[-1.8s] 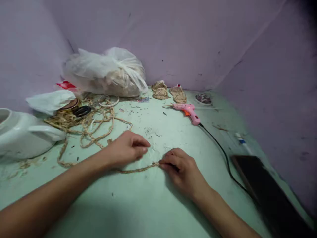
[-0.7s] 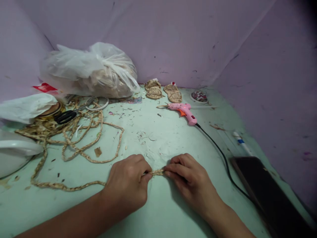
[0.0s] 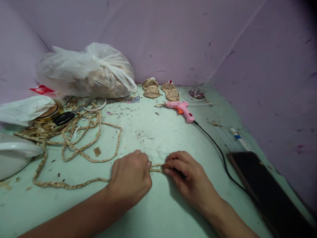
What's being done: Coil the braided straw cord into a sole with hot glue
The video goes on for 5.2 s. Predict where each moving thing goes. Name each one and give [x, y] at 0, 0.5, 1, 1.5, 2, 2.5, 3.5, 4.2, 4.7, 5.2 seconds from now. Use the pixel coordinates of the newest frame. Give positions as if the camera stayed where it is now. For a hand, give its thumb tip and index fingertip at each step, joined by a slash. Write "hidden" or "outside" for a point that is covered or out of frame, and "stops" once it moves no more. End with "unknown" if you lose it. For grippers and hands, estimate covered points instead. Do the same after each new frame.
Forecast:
pink hot glue gun: [181, 108] [181, 108] [181, 108] [181, 108] [180, 106] [189, 124] [180, 143] [175, 139] [187, 143] hidden
small straw scrap: [158, 106] [158, 106] [158, 106] [158, 106] [159, 101] [141, 116] [142, 131] [140, 128] [147, 130] hidden
left hand: [145, 162]/[145, 169] [145, 160]/[142, 169] [146, 162]/[143, 169] [145, 161]/[143, 169] [144, 162]/[145, 169] [143, 161]/[145, 168] [141, 161]/[144, 168] stops
right hand: [168, 168]/[163, 171] [168, 169]/[162, 166] [170, 166]/[165, 163] [203, 114]/[201, 116] [177, 113]/[177, 113] [191, 136]/[178, 138] [175, 156]/[171, 154] [169, 153]/[167, 149] [179, 159]/[178, 155] unknown

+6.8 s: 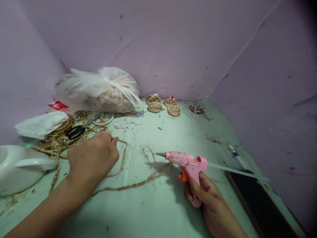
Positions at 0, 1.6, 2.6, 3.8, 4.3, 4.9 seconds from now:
pink hot glue gun: [189, 166] [197, 165] [199, 166] [181, 137] [183, 138] [197, 140]
small straw scrap: [152, 153] hidden hidden [150, 165] [153, 170] [142, 162]
right hand: [191, 175]/[184, 179] [199, 175]/[188, 178] [199, 178]/[190, 183] [160, 154]/[169, 156] [160, 155]/[169, 156] [188, 157]/[184, 150]

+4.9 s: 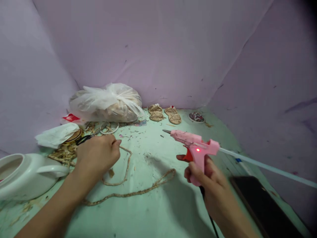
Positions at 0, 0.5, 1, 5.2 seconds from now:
pink hot glue gun: [196, 146] [210, 187] [204, 194] hidden
small straw scrap: [145, 169] [136, 163] stops
left hand: [116, 141]/[114, 144] [153, 185]/[152, 191] [152, 182]/[153, 189] [149, 184]/[151, 187]
right hand: [188, 162]/[184, 156] [205, 206]/[197, 193] [204, 214]/[196, 200] unknown

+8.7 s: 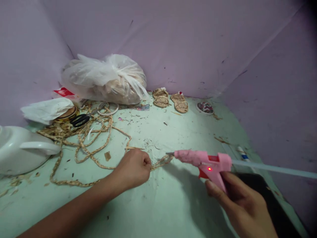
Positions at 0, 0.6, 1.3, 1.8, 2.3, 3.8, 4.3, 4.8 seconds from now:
braided straw cord: [89, 184] [91, 183] [98, 179] [100, 179] [99, 179] [98, 178] [103, 178] [104, 178]
pink hot glue gun: [208, 164] [198, 134] stops
left hand: [143, 170]/[147, 175] [146, 169]/[147, 175] [153, 172]/[156, 166] [154, 171]/[156, 172] [155, 171]/[154, 172] [156, 175]/[152, 171] [163, 174]/[164, 175] [163, 168]/[164, 173]
right hand: [207, 181]/[206, 177] [181, 155]/[176, 140] [176, 174]/[170, 164] [181, 176]/[178, 166] [179, 173]/[176, 170] [176, 172]/[172, 171] [177, 171]/[171, 171] [183, 172]/[179, 170]

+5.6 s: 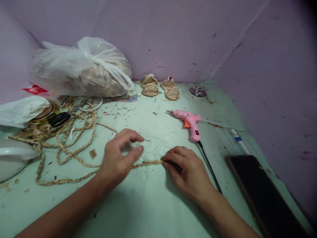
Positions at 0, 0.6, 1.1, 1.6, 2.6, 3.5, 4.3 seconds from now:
left hand: [139, 146]/[142, 143] [148, 162]/[151, 166] stops
right hand: [168, 162]/[161, 162] [170, 164]/[165, 163] [161, 163]/[157, 162] [170, 167]/[167, 154] [179, 165]/[175, 165] [170, 167]/[163, 162] [179, 157]/[175, 149]

